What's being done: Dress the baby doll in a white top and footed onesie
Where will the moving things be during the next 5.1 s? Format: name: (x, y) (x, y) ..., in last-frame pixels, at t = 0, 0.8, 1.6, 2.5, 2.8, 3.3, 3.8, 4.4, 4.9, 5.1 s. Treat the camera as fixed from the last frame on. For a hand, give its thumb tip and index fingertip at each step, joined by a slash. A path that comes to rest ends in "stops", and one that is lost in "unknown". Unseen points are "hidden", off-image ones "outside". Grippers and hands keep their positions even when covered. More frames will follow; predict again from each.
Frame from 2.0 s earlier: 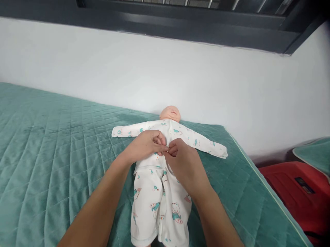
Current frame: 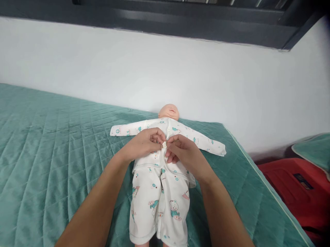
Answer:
white printed baby top: (167, 137) (167, 146) (164, 151) (164, 151) (164, 151) (164, 151) (164, 151) (164, 151) (163, 145) (164, 144)
white printed baby pants: (160, 203) (160, 203) (157, 187) (160, 191) (160, 184) (160, 194) (156, 196) (156, 192) (161, 208) (161, 208)
left hand: (162, 148)/(166, 143) (154, 162)/(157, 163) (127, 236)/(132, 230) outside (157, 239)/(162, 233) outside outside/(120, 238) outside (155, 171)/(156, 160) (161, 169)/(163, 169)
right hand: (168, 143)/(168, 144) (171, 166)/(168, 165) (153, 230)/(149, 223) outside/(181, 245) (181, 243)/(181, 244) outside outside outside (171, 174)/(170, 165) (175, 167)/(172, 165)

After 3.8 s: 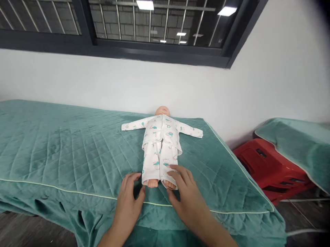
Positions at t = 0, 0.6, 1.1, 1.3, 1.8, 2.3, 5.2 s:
white printed baby pants: (160, 162) (160, 160) (163, 168) stops
left hand: (143, 185)/(143, 175) (142, 184)/(145, 185) (158, 142)/(158, 137) (161, 140)/(162, 141) (132, 131)/(132, 122) (125, 129)/(126, 123) (102, 169)/(104, 147)
right hand: (172, 185)/(166, 174) (162, 180)/(159, 182) (167, 142)/(166, 138) (169, 137)/(167, 137) (184, 130)/(185, 125) (192, 132)/(196, 130) (148, 172)/(167, 118)

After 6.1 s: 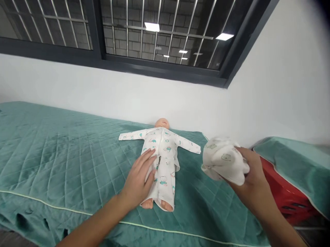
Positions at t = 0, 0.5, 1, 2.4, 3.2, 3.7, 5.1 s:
cream patterned footed onesie: (224, 161) (213, 175) (209, 163) stops
left hand: (153, 170)/(159, 157) (153, 143)/(157, 137) (162, 127)/(166, 127) (163, 131)/(165, 133) (163, 133)/(165, 133) (167, 132)/(167, 135) (161, 143)/(164, 142)
right hand: (217, 169)/(227, 150) (207, 183)/(207, 163) (167, 128)/(169, 123) (167, 138)/(166, 134) (167, 138)/(164, 135) (167, 137)/(167, 134) (163, 143)/(166, 132)

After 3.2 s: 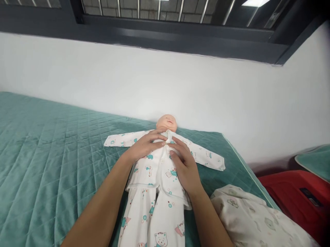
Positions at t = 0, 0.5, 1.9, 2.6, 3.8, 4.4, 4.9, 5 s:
white printed baby top: (162, 159) (166, 160) (162, 168) (164, 168) (165, 161) (161, 159) stops
left hand: (166, 144)/(169, 142) (173, 143)/(172, 146) (161, 163)/(166, 160) (162, 161)/(165, 160) (150, 144)/(149, 146) (142, 140)/(138, 136) (136, 138)/(137, 129) (141, 139)/(144, 131)
right hand: (172, 152)/(167, 145) (173, 151)/(172, 143) (165, 160)/(171, 140) (166, 160)/(165, 154) (177, 150)/(179, 152) (180, 148)/(183, 149) (195, 153)/(197, 140) (189, 152)/(189, 138)

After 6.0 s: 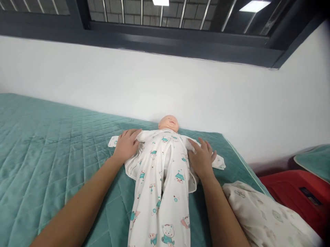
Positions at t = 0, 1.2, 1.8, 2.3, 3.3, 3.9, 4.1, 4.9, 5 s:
white printed baby top: (164, 153) (154, 158) (154, 162) (158, 161) (163, 158) (169, 155) (175, 156) (188, 163) (188, 163)
baby doll: (165, 160) (165, 163) (172, 166) (175, 166) (168, 162) (169, 161) (168, 160) (164, 157) (163, 157)
left hand: (137, 140)/(142, 131) (135, 137)/(137, 130) (129, 138)/(133, 128) (128, 143)/(136, 136) (131, 141)/(133, 133) (184, 144)/(184, 146) (194, 148)/(192, 150) (188, 149)/(188, 146) (189, 150)/(189, 148)
right hand: (192, 151)/(190, 142) (140, 141)/(139, 132) (146, 138)/(142, 134) (151, 134)/(146, 130) (192, 148)/(187, 140) (197, 151)/(196, 145) (198, 151)/(198, 146) (203, 149)/(201, 145) (198, 149)/(198, 144)

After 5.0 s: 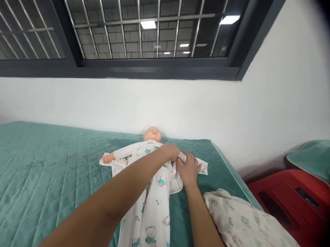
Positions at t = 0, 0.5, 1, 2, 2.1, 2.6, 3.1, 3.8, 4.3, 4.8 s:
white printed baby pants: (148, 198) (148, 198) (148, 198) (148, 198) (148, 198) (148, 198) (148, 198) (139, 188) (136, 197) (135, 215)
baby doll: (151, 168) (148, 168) (144, 166) (142, 170) (142, 170) (142, 165) stops
left hand: (173, 160)/(174, 158) (175, 158)/(177, 157) (169, 152)/(171, 151) (168, 158)/(171, 153) (167, 157)/(169, 153) (121, 159)/(125, 156) (130, 149)/(131, 147) (142, 151)/(144, 148) (141, 154)/(143, 153) (138, 160)/(135, 162)
right hand: (181, 157)/(182, 152) (180, 157)/(181, 151) (186, 160)/(185, 153) (193, 155)/(198, 156) (194, 156)/(199, 157) (190, 154)/(193, 152) (168, 153)/(169, 148) (153, 163)/(159, 146) (147, 166)/(152, 155) (146, 168)/(151, 169)

